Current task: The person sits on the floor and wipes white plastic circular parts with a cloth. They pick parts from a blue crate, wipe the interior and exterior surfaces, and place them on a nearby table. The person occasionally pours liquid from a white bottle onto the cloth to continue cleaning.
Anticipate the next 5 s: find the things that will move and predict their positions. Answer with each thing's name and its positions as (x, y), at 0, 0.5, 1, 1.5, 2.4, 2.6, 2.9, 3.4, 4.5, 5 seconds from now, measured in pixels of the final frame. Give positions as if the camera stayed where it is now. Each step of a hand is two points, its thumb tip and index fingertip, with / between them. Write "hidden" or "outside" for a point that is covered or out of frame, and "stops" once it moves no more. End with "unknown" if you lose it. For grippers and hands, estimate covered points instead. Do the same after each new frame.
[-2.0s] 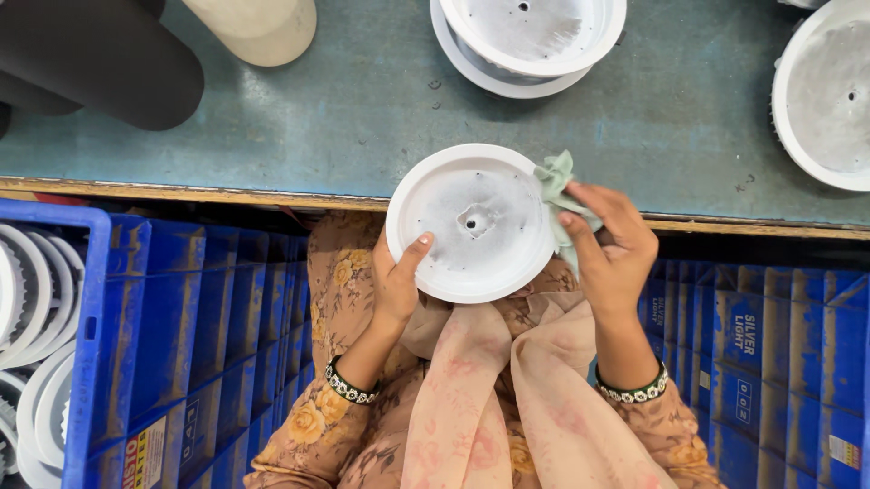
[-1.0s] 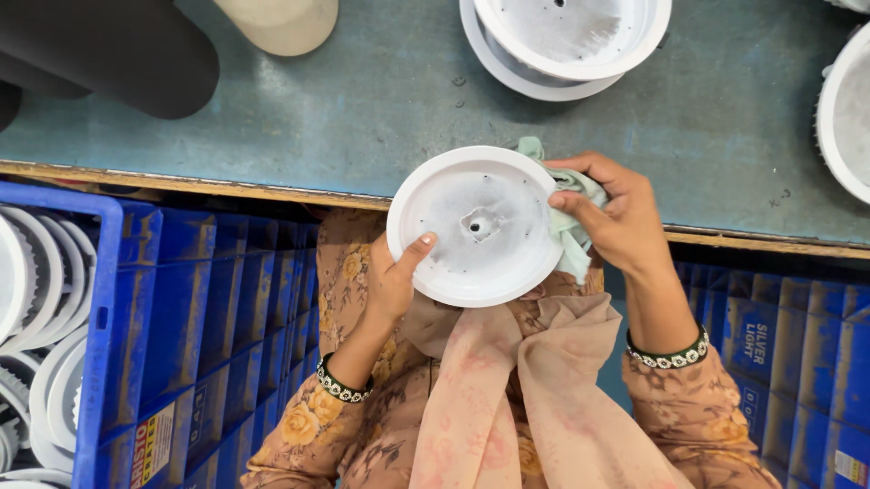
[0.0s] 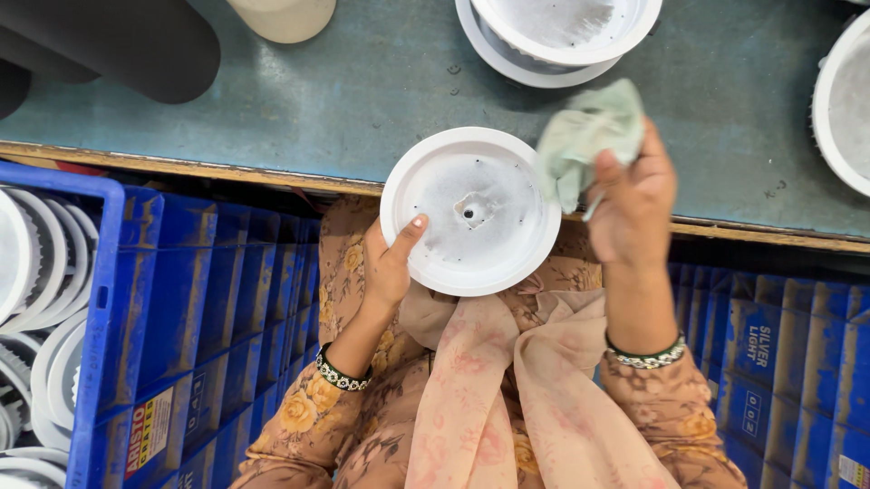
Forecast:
white round plastic part: (470, 212) (470, 213) (472, 211) (449, 196) (443, 179) stops
pale green cloth: (587, 143) (556, 161) (679, 199) (556, 184) (597, 161) (582, 169) (598, 166) (557, 179) (543, 173) (540, 181)
left hand: (420, 219)/(424, 211) (419, 219)/(424, 210) (421, 217)/(426, 208) (404, 196)/(402, 200) (511, 147)/(521, 83) (510, 147)/(518, 85) (508, 147)/(515, 86) (506, 146)/(514, 84) (506, 140)/(509, 96) (504, 139)/(508, 95)
right hand: (593, 152)/(610, 106) (548, 188)/(549, 149) (695, 230)/(692, 177) (542, 200)/(552, 177) (605, 179)/(605, 155) (587, 167)/(585, 155) (618, 180)/(626, 194) (552, 174)/(563, 165) (559, 181)/(543, 169) (551, 178)/(539, 164)

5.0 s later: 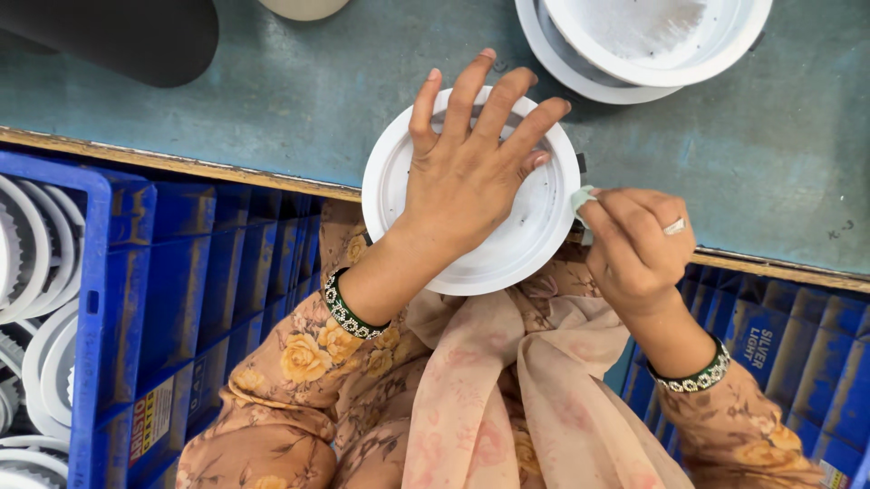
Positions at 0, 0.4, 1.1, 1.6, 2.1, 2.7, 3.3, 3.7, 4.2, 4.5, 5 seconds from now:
white round plastic part: (470, 192) (473, 186) (470, 182) (471, 187) (476, 190) (472, 189) (468, 188) (471, 189) (473, 183) (474, 182) (471, 163)
pale green cloth: (585, 202) (588, 199) (589, 184) (588, 196) (590, 198) (583, 193) (584, 194) (586, 204) (716, 151) (705, 158) (683, 138)
left hand: (546, 149)/(560, 100) (542, 148)/(557, 103) (542, 147)/(556, 102) (543, 146)/(556, 99) (552, 140)/(566, 94) (548, 139)/(562, 97) (551, 140)/(560, 95) (551, 136)/(562, 91) (548, 131)/(562, 89) (551, 130)/(565, 93) (536, 111)/(545, 71)
right hand: (596, 198)/(587, 184) (597, 210)/(586, 193) (604, 202)/(592, 187) (605, 202)/(590, 187) (608, 189)/(595, 181) (605, 196)/(592, 185) (605, 191)/(591, 183) (601, 190)/(588, 184) (730, 117)/(719, 121) (727, 129)/(710, 126) (707, 112)/(701, 106)

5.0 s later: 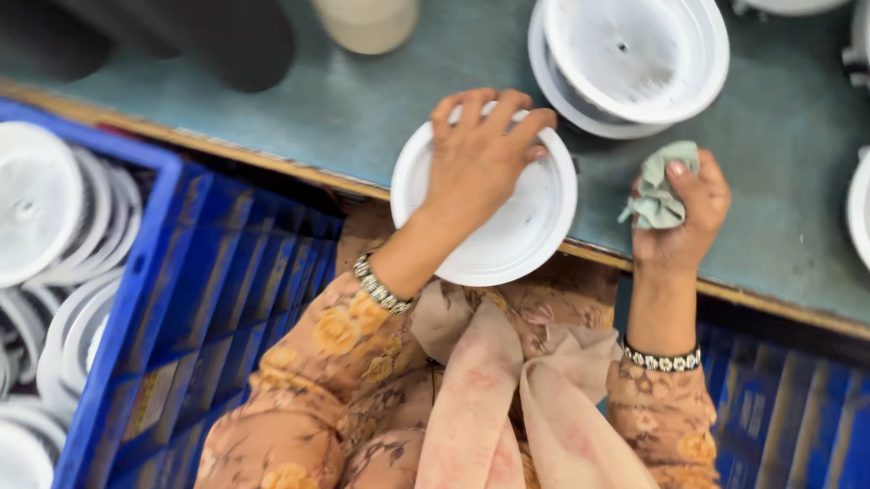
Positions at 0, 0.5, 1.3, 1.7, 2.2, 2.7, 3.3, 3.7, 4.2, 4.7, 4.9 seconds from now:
white round plastic part: (484, 193) (382, 164) (47, 197) outside outside outside outside hidden hidden hidden hidden
pale green cloth: (661, 187) (658, 197) (648, 195) (655, 196) (672, 193) (680, 200) (624, 192) (560, 200) (571, 174) (558, 207) (571, 184)
white round plastic part with brownish stain: (633, 46) (633, 46) (633, 46) (633, 46) (647, 29) (475, 161) (481, 154) (482, 161) stops
left hand: (541, 153)/(549, 123) (302, 135)/(290, 123) (5, 230)/outside outside (627, 116)/(664, 83) (458, 246)/(487, 232) (470, 99)/(468, 56) (456, 104)/(468, 68) stops
right hand: (679, 168)/(674, 163) (664, 185)/(673, 188) (651, 179)/(649, 176) (714, 162)/(677, 165) (722, 152)/(690, 168) (734, 163)/(700, 178) (627, 195)/(638, 168) (577, 237)/(556, 210) (582, 211)/(567, 188) (574, 239)/(554, 216) (584, 222)/(567, 201)

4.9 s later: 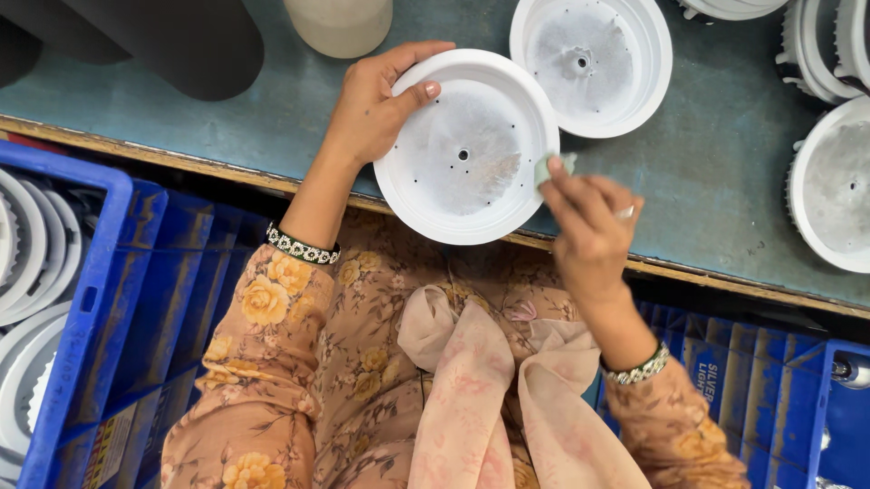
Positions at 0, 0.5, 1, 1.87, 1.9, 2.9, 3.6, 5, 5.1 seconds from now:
pale green cloth: (551, 168) (551, 173) (545, 175) (576, 230) (576, 229) (544, 185) (572, 146) (562, 206) (553, 204)
right hand: (563, 205)/(548, 184) (564, 207)/(551, 190) (562, 204)/(546, 186) (577, 232)/(613, 202) (580, 229)/(614, 198) (550, 174)/(559, 174) (576, 119)/(589, 126) (554, 198)/(565, 191) (547, 201)/(555, 198)

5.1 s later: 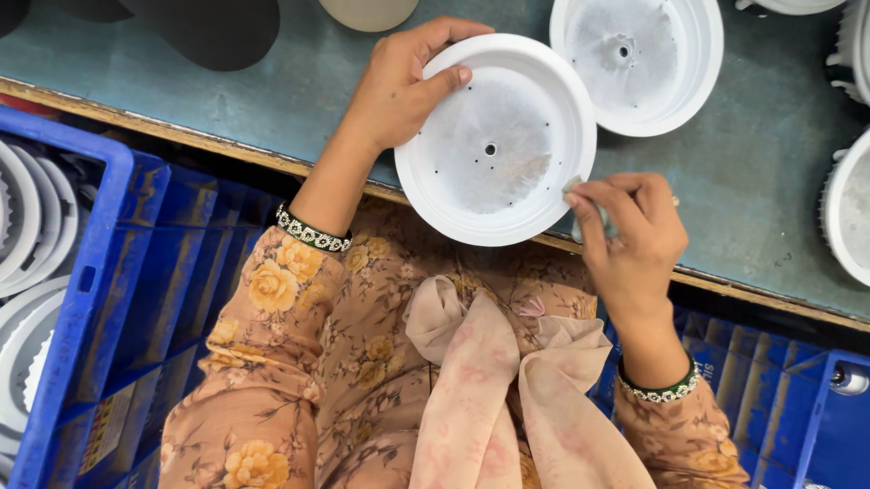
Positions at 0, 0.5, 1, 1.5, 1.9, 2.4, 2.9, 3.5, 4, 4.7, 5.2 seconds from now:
pale green cloth: (580, 201) (594, 188) (569, 215) (572, 212) (530, 242) (549, 60) (498, 67) (579, 135) (570, 110) (555, 68) (595, 180)
left hand: (467, 72)/(482, 33) (465, 65)/(482, 25) (463, 65)/(481, 27) (463, 69)/(481, 29) (464, 67)/(481, 28) (463, 71)/(483, 28) (464, 75)/(481, 8) (464, 69)/(486, 25) (457, 81)/(466, 27) (463, 73)/outside (460, 71)/(482, 19)
right hand: (574, 198)/(584, 195) (583, 176)/(594, 173) (567, 208)/(573, 200) (572, 197)/(576, 192) (533, 238)/(533, 231) (547, 56)/(551, 56) (490, 69)/(489, 57) (590, 132)/(581, 126) (434, 53)/(427, 39) (544, 72)/(554, 48) (590, 171)/(598, 161)

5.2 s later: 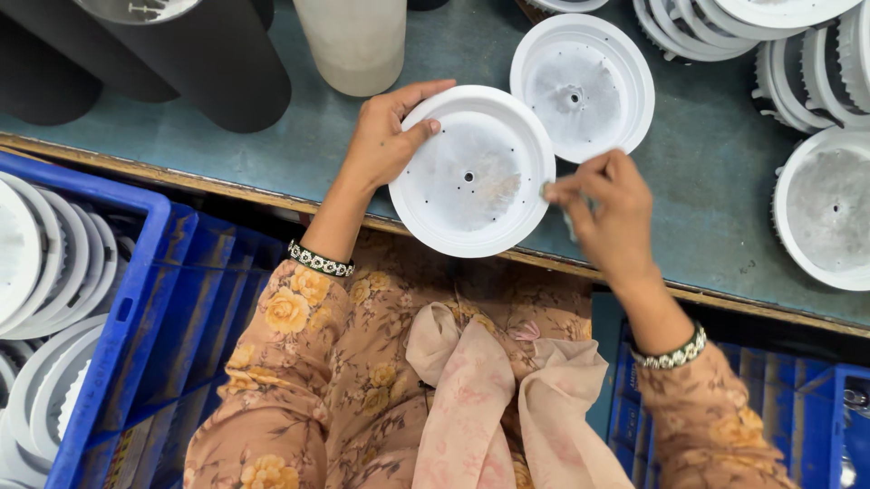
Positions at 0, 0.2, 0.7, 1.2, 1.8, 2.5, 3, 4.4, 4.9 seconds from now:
pale green cloth: (555, 198) (555, 146) (652, 211) (607, 218) (604, 245) (595, 251) (595, 233) (574, 166) (576, 169)
white round plastic part with brownish stain: (472, 171) (475, 166) (477, 148) (477, 148) (477, 148) (477, 148) (477, 148) (493, 163) (495, 163)
translucent white bottle: (352, 33) (352, 33) (352, 33) outside (597, 120) (605, 110) (469, 10) (367, 9) (367, 9)
left hand: (437, 123)/(451, 84) (438, 119)/(448, 79) (407, 92)/(305, 28) (450, 61)/outside (497, 108)/(560, 68) (519, 92)/(595, 100) (478, 86)/outside (454, 108)/(457, 92) (457, 106)/(459, 88)
right hand: (550, 191)/(555, 182) (558, 150)/(561, 137) (693, 188)/(668, 187) (647, 185)/(611, 175) (625, 206)/(603, 178) (616, 212)/(589, 185) (611, 213)/(602, 189) (582, 171)/(575, 168) (584, 164)/(575, 155)

